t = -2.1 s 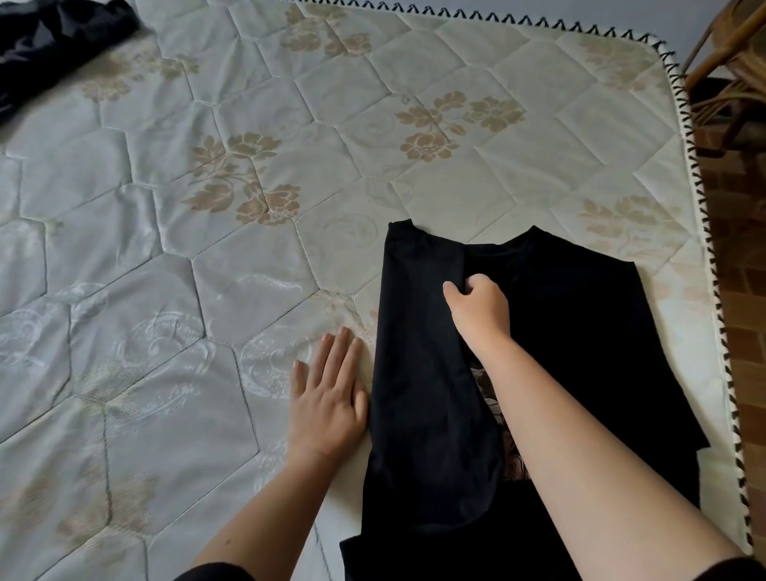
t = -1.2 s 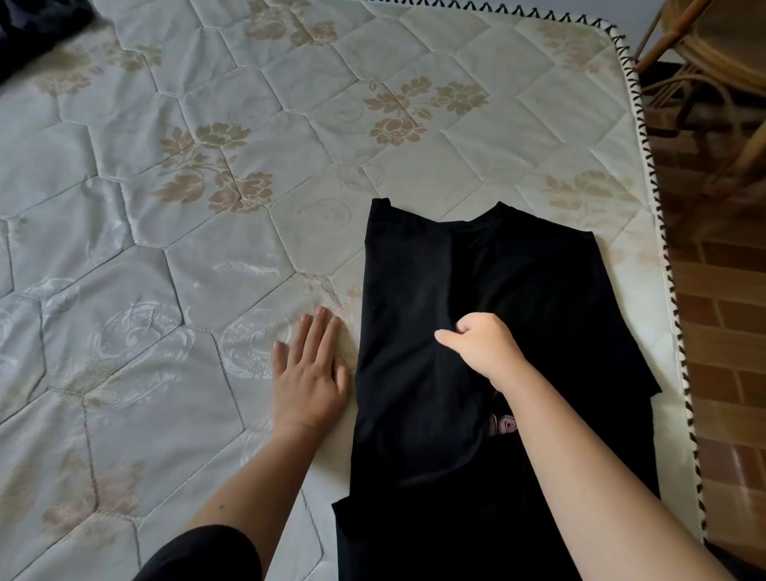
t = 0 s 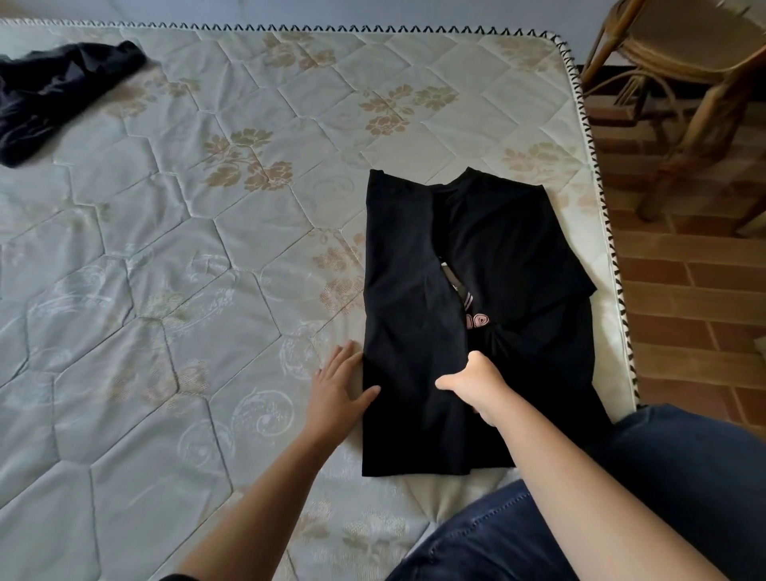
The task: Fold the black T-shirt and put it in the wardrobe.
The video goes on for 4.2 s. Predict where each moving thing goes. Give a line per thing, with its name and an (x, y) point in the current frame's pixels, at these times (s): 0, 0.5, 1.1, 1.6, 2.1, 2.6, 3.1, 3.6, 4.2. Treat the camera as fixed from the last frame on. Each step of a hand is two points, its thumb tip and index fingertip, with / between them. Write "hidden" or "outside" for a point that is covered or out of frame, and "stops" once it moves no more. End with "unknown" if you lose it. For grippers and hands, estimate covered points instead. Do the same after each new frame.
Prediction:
left hand: (377, 381)/(361, 343) (396, 395)/(371, 349) (414, 356)/(398, 318) (415, 350)/(385, 340) (399, 322)/(385, 295) (397, 324)/(384, 294) (406, 345)/(401, 321) (411, 381)/(391, 345) (422, 414)/(394, 373)
right hand: (437, 382)/(451, 372) (462, 404)/(482, 403) (457, 357)/(471, 361) (467, 352)/(475, 350) (396, 329)/(392, 304) (422, 316)/(433, 293) (417, 368)/(419, 344) (434, 387)/(455, 350) (450, 438)/(467, 347)

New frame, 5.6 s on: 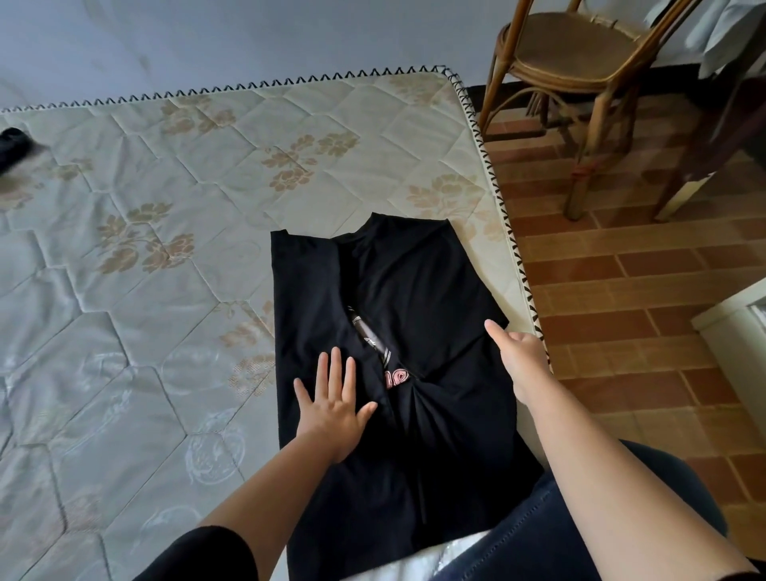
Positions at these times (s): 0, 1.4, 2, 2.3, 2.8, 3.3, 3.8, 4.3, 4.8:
black T-shirt: (395, 383) (344, 380) (340, 385) (338, 382) (340, 384) (340, 384) (344, 391) stops
left hand: (379, 397)/(348, 355) (305, 365)/(315, 391) (291, 489)/(303, 487) (300, 520)/(314, 512) (303, 538)/(311, 531) (307, 516)/(309, 536) (281, 461)/(288, 447) (291, 460)/(277, 432) (317, 354)/(308, 324)
right hand: (486, 322)/(518, 346) (335, 428)/(333, 423) (370, 446)/(373, 440) (383, 479)/(411, 483) (415, 470)/(429, 496) (416, 496)/(436, 513) (400, 437)/(406, 427) (352, 435)/(364, 403) (327, 385)/(321, 344)

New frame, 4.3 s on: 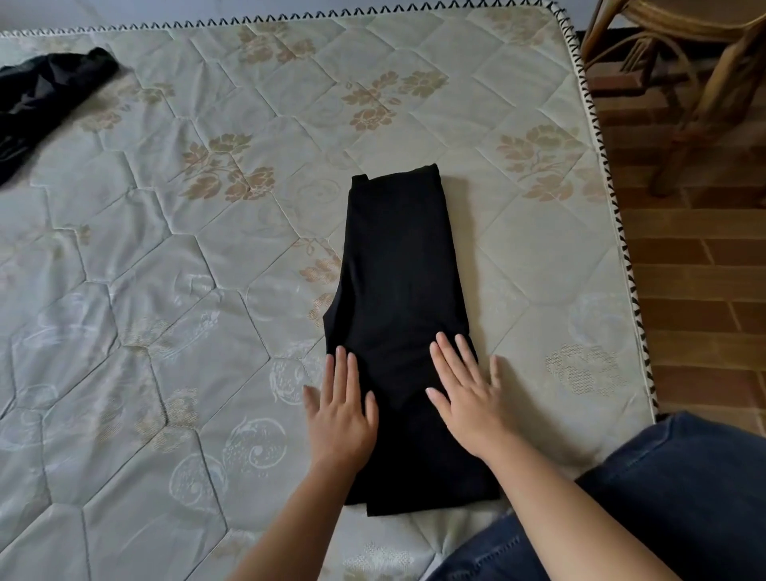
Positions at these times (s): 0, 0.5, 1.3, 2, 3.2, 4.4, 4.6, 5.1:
left hand: (367, 394)/(350, 367) (397, 298)/(388, 268) (393, 308)/(383, 268) (393, 310)/(383, 269) (408, 380)/(390, 339) (341, 450)/(314, 432) (358, 448)/(338, 443) (357, 465)/(368, 469)
right hand: (428, 380)/(437, 352) (405, 329)/(401, 289) (388, 231)/(396, 199) (360, 228)/(355, 201) (414, 404)/(448, 341) (475, 435)/(491, 422) (467, 447)/(489, 450) (491, 447)/(490, 453)

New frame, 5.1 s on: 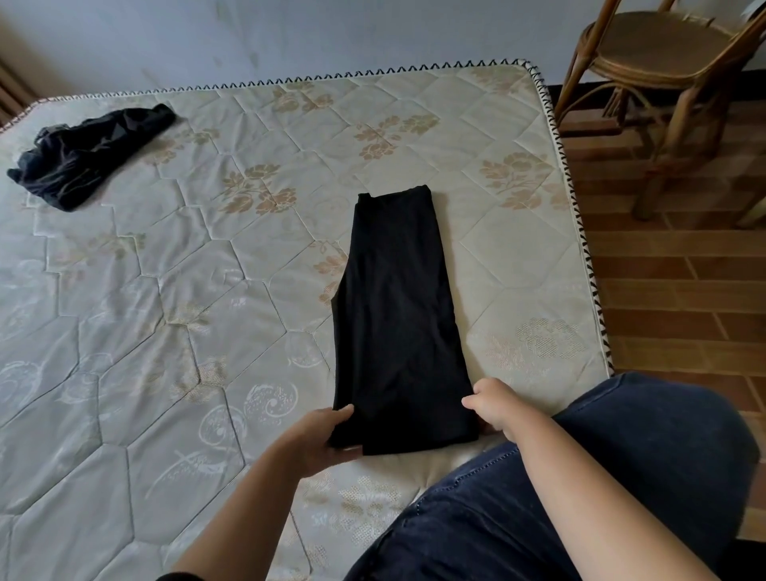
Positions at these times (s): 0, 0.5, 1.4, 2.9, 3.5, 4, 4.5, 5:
black T-shirt: (397, 321) (397, 321) (398, 319) (397, 302) (398, 302) (400, 302) (398, 296) (399, 293)
left hand: (355, 411)/(364, 417) (357, 399)/(360, 408) (363, 389)/(357, 379) (330, 345)/(352, 352) (352, 358)/(350, 358) (366, 352)/(357, 352) (364, 340)/(362, 320) (402, 358)/(389, 332)
right hand: (469, 401)/(467, 404) (452, 396)/(465, 385) (450, 371)/(446, 366) (473, 338)/(463, 336) (434, 337)/(449, 322) (460, 340)/(461, 347) (464, 336)/(472, 324) (423, 359)/(432, 315)

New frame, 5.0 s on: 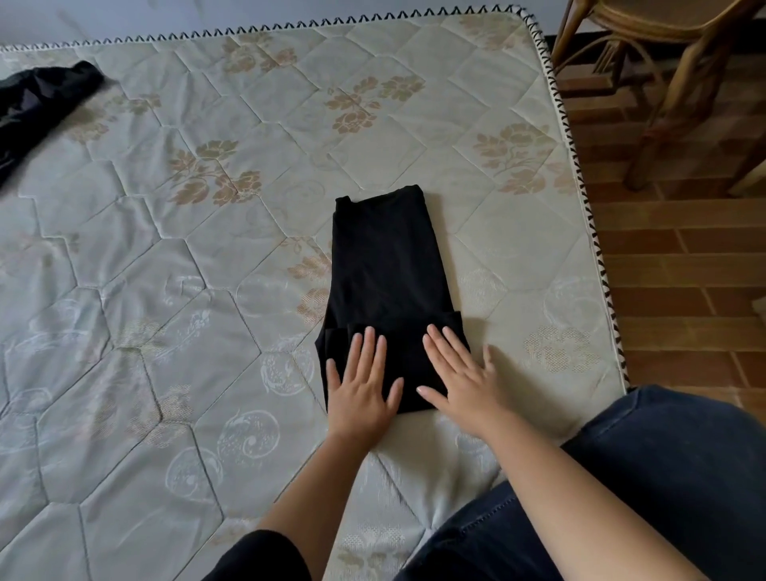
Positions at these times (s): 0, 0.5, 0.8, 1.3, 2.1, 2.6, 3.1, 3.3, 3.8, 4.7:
black T-shirt: (389, 302) (389, 302) (391, 310) (413, 372) (410, 361) (409, 354) stops
left hand: (397, 380)/(379, 345) (384, 410)/(383, 357) (374, 400)/(390, 362) (389, 466)/(386, 476) (378, 347)/(385, 370) (374, 388)/(374, 386) (354, 389)/(357, 402) (338, 400)/(341, 393) (423, 375)/(405, 339) (427, 431)/(413, 368)
right hand: (424, 387)/(429, 330) (455, 403)/(433, 346) (453, 379)/(430, 352) (479, 441)/(489, 446) (468, 383)/(469, 378) (465, 359)/(475, 338) (458, 347)/(475, 355) (478, 342)/(491, 361) (431, 383)/(428, 357) (442, 404)/(467, 336)

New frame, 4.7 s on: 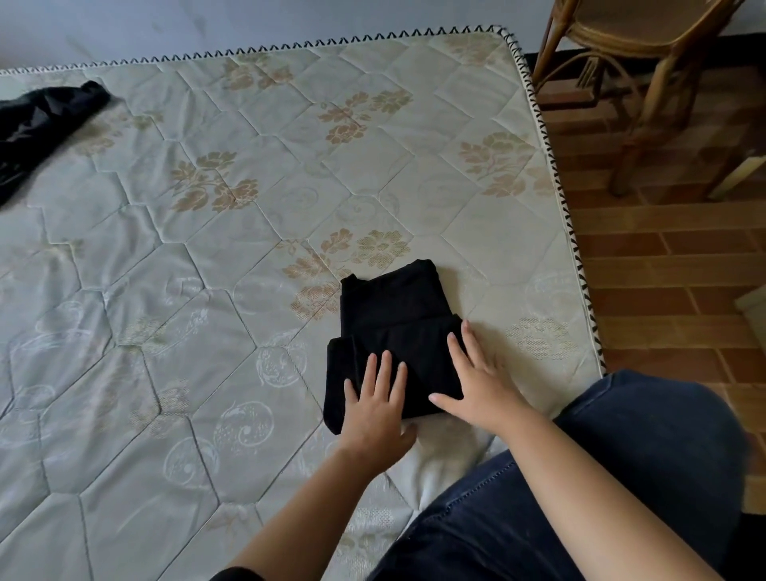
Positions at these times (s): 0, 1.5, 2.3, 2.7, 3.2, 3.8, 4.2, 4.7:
black T-shirt: (393, 345) (389, 396) (379, 390) (379, 390) (392, 398) (425, 390) (446, 367) (638, 385)
left hand: (414, 417)/(400, 359) (355, 381)/(358, 393) (398, 395)/(386, 352) (373, 394)/(361, 357) (367, 371)/(334, 374) (401, 381)/(399, 393) (422, 351)/(440, 365) (582, 356)/(589, 358)
right hand: (428, 390)/(451, 327) (445, 381)/(445, 363) (395, 391)/(384, 357) (410, 377)/(416, 333) (438, 365)/(459, 393) (439, 373)/(447, 373) (464, 340)/(458, 338) (654, 382)/(635, 346)

